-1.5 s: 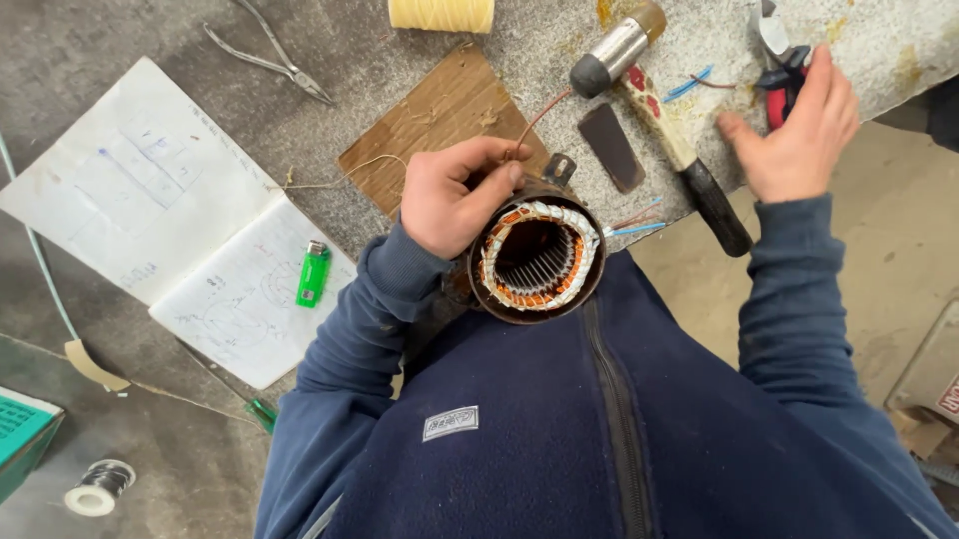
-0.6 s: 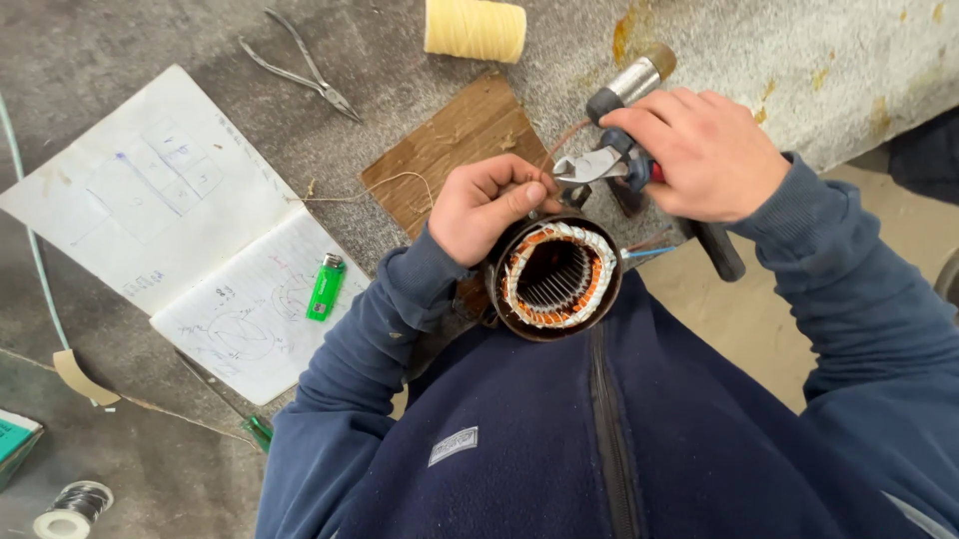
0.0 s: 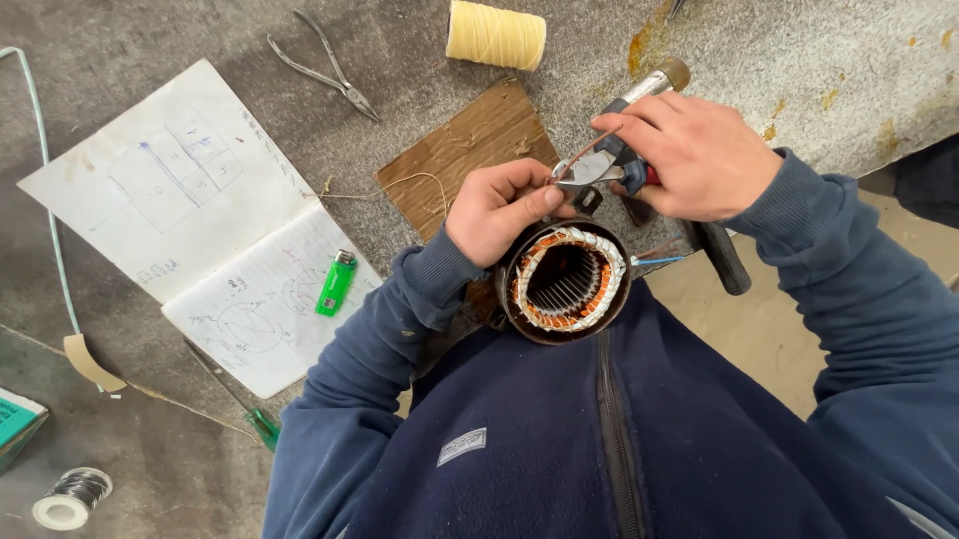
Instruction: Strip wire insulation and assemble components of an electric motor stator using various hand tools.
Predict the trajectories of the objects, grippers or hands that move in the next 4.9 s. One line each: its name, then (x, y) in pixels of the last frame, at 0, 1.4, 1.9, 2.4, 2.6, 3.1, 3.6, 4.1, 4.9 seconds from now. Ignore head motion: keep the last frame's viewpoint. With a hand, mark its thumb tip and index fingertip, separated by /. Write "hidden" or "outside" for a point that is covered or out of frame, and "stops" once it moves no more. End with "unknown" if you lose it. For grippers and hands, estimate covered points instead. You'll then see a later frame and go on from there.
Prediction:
motor stator with copper windings: (565, 280) (602, 277) (602, 277) (485, 263) (513, 250) (471, 259) (439, 334) (446, 299) (453, 303)
red and blue cutting pliers: (622, 174) (749, 118) (762, 141) (734, 149) stops
thin brown wire piece: (590, 145) (559, 82) (717, 73) stops
left hand: (554, 193)/(566, 192) (568, 95)/(570, 85) (653, 83)/(703, 20) (432, 294)/(424, 235) (446, 298)/(434, 215) (433, 280)/(426, 170) (355, 314)/(387, 213) (403, 308)/(403, 247) (436, 231)/(446, 119)
right hand: (629, 185)/(600, 122) (733, 146)/(766, 134) (756, 166)/(815, 132) (566, 303)/(569, 258) (561, 283)/(564, 246) (522, 261)/(532, 245) (494, 331)/(513, 313) (537, 202)/(520, 251) (477, 233)/(512, 174)

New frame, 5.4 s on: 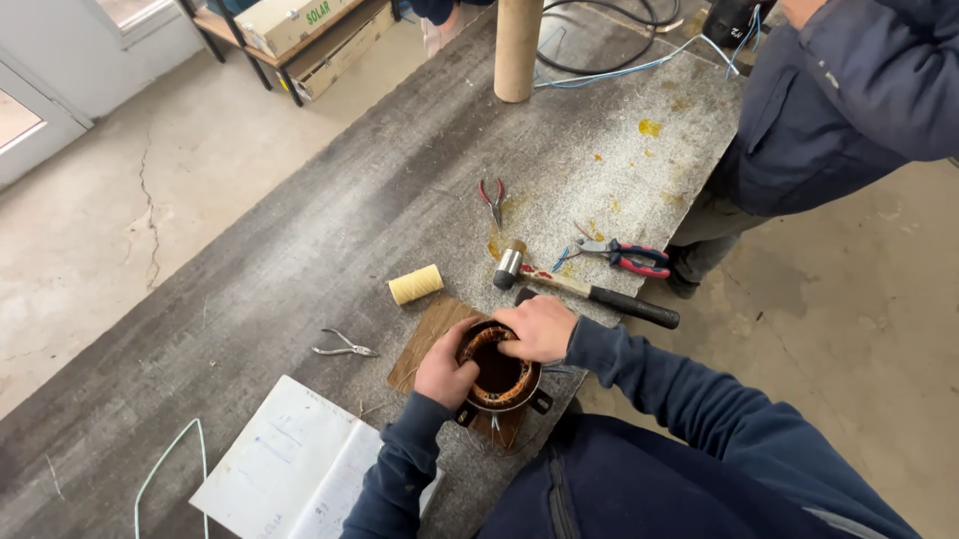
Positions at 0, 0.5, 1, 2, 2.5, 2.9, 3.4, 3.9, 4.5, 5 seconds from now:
motor stator with copper windings: (499, 368) (501, 366) (500, 365) (497, 362) (493, 340) (491, 339) (489, 333) (492, 331) (502, 335) (524, 355)
left hand: (469, 365)/(472, 320) (477, 350)/(472, 321) (475, 351)/(463, 320) (492, 376)/(480, 340) (511, 368)/(493, 378) (495, 362)/(490, 356) (474, 338)/(468, 306) (479, 329)/(474, 306) (478, 334)/(473, 308) (479, 358)/(462, 322)
right hand: (501, 347)/(505, 327) (489, 343)/(489, 324) (482, 341)/(479, 317) (489, 347)/(475, 320) (508, 391)/(514, 365) (513, 354)/(511, 337) (503, 326)/(491, 301) (500, 323)/(493, 301) (493, 324)/(491, 305) (486, 346)/(491, 324)

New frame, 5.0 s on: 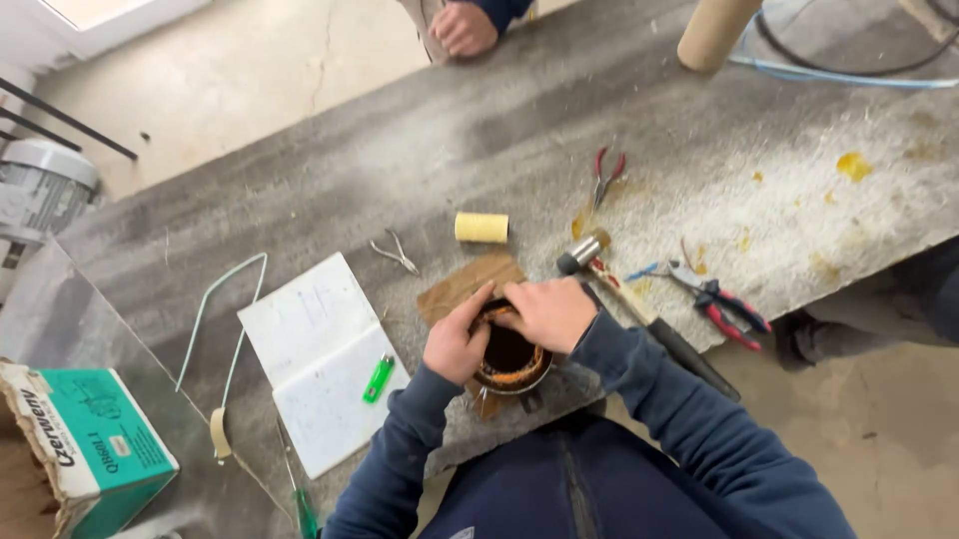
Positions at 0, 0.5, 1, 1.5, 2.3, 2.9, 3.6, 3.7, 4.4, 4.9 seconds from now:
left hand: (485, 322)/(489, 280) (486, 339)/(473, 294) (496, 346)/(479, 294) (492, 342)/(482, 295) (492, 345)/(484, 296) (539, 391)/(499, 372) (546, 394)/(517, 379) (546, 394)/(517, 379) (533, 384)/(512, 356) (473, 359)/(448, 297)
right hand: (496, 315)/(516, 298) (495, 319)/(502, 292) (487, 322)/(509, 300) (495, 314)/(498, 293) (497, 313)/(502, 290) (503, 315)/(506, 294) (519, 377)/(540, 367) (520, 376)/(542, 366) (515, 378)/(536, 363) (525, 337)/(530, 309)

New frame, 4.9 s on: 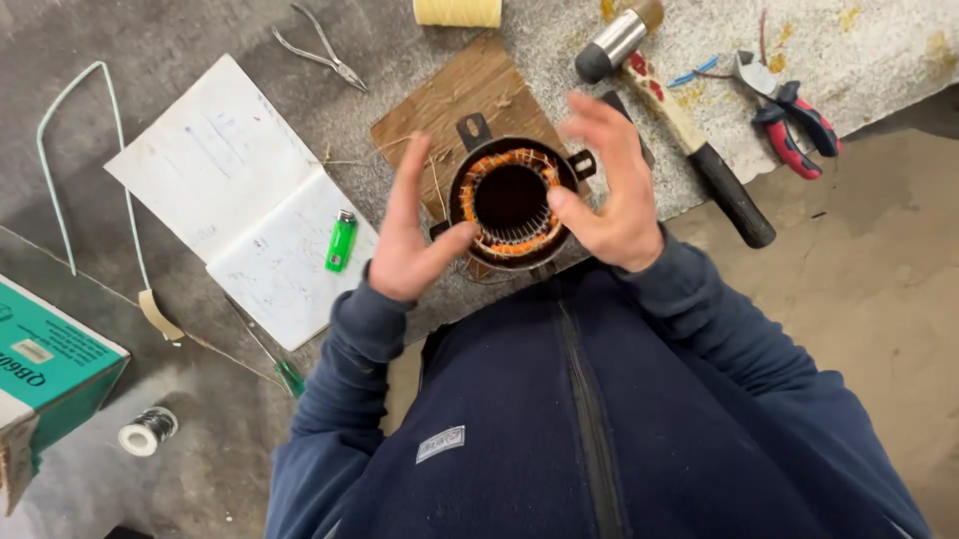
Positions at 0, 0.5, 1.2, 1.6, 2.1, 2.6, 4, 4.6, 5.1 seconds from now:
motor stator with copper windings: (512, 204) (509, 221) (530, 229) (547, 223) (549, 221) (547, 235) (565, 225) (576, 230) (580, 219)
left hand: (473, 233)/(425, 145) (480, 207)/(479, 139) (508, 188)/(506, 158) (514, 189)/(510, 171) (520, 185)/(516, 164) (514, 217)/(496, 188) (542, 238)/(517, 182) (583, 291)/(567, 261) (591, 289)/(566, 259)
right hand: (550, 204)/(559, 162) (527, 200)/(514, 150) (530, 188)/(518, 147) (554, 178)/(552, 167) (555, 168)/(564, 174) (573, 225)/(560, 160) (599, 222)/(575, 156) (616, 248)/(620, 200) (598, 295)/(596, 247)

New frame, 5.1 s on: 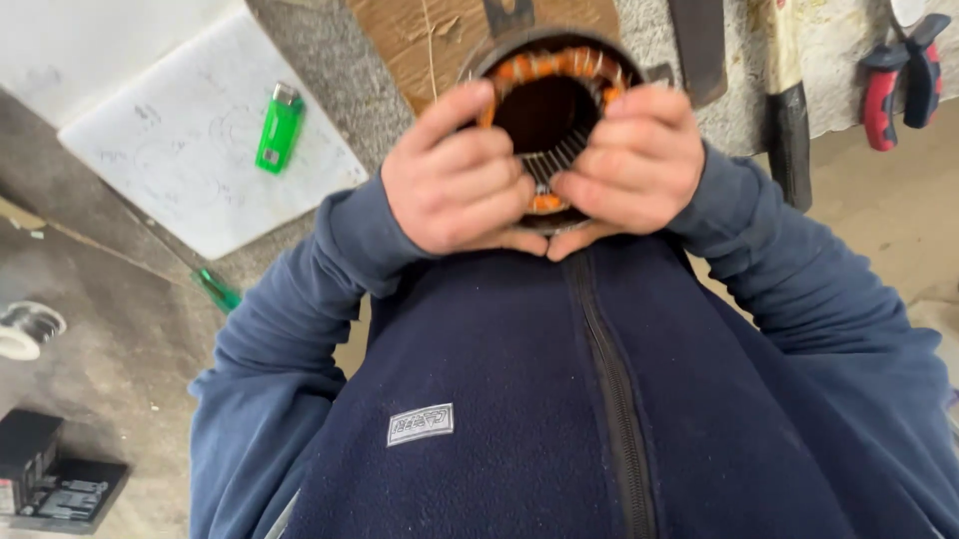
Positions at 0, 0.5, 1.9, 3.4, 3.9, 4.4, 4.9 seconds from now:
motor stator with copper windings: (550, 127) (531, 205) (545, 160) (538, 154) (506, 124) (501, 124) (498, 28)
left hand: (541, 235)/(516, 184) (527, 134)/(513, 143) (467, 119)/(468, 84) (455, 92)/(467, 39) (425, 76)/(432, 24) (475, 142)/(441, 18) (433, 51)/outside
right hand: (549, 244)/(563, 176) (542, 110)/(574, 134) (671, 175)/(653, 140) (598, 168)/(618, 179) (572, 123)/(608, 153) (533, 211)/(596, 98) (546, 176)/(580, 91)

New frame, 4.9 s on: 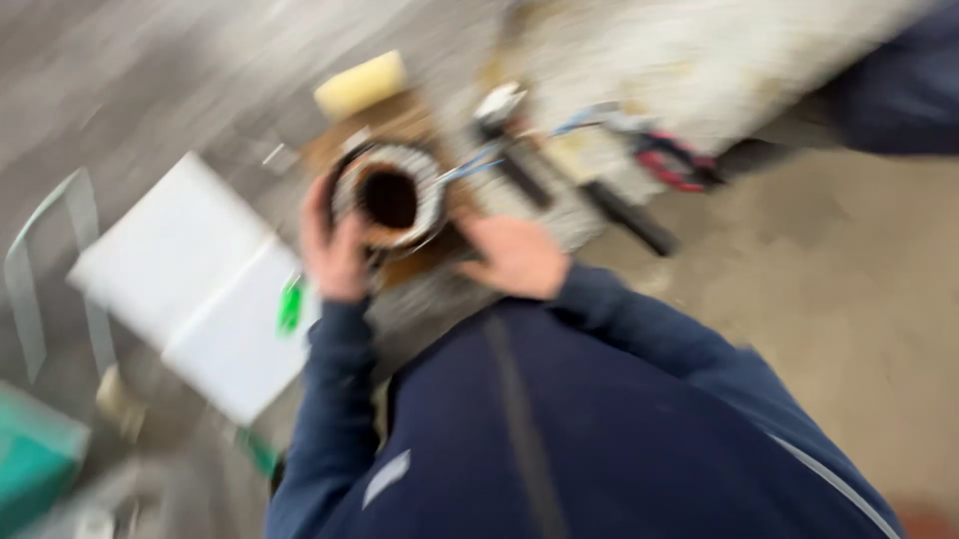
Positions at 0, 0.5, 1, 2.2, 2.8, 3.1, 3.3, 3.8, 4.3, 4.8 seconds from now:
motor stator with copper windings: (388, 198) (399, 174) (393, 169) (395, 174) (384, 167) (390, 129) (407, 107) (402, 51) (404, 37) (404, 37)
yellow thread spool: (361, 85) (361, 85) (361, 85) (361, 85) (361, 85) (361, 85) (361, 85) (361, 85) (361, 85) outside
brown wooden board: (382, 165) (382, 165) (382, 165) (382, 165) (382, 165) (382, 165) (382, 165) (418, 69) (416, 53) (416, 53)
left hand: (353, 224)/(323, 179) (376, 220)/(328, 179) (374, 147)/(351, 121) (365, 149)/(351, 110) (409, 222)/(302, 158) (418, 181)/(311, 127) (424, 163)/(319, 104) (403, 122)/outside outside outside
right hand: (459, 271)/(458, 212) (489, 245)/(485, 230) (400, 146)/(386, 113) (377, 132)/(375, 104) (483, 231)/(480, 222) (480, 250)/(480, 243) (478, 256)/(479, 251) (505, 274)/(500, 259) (533, 283)/(532, 269) (521, 296)/(522, 286)

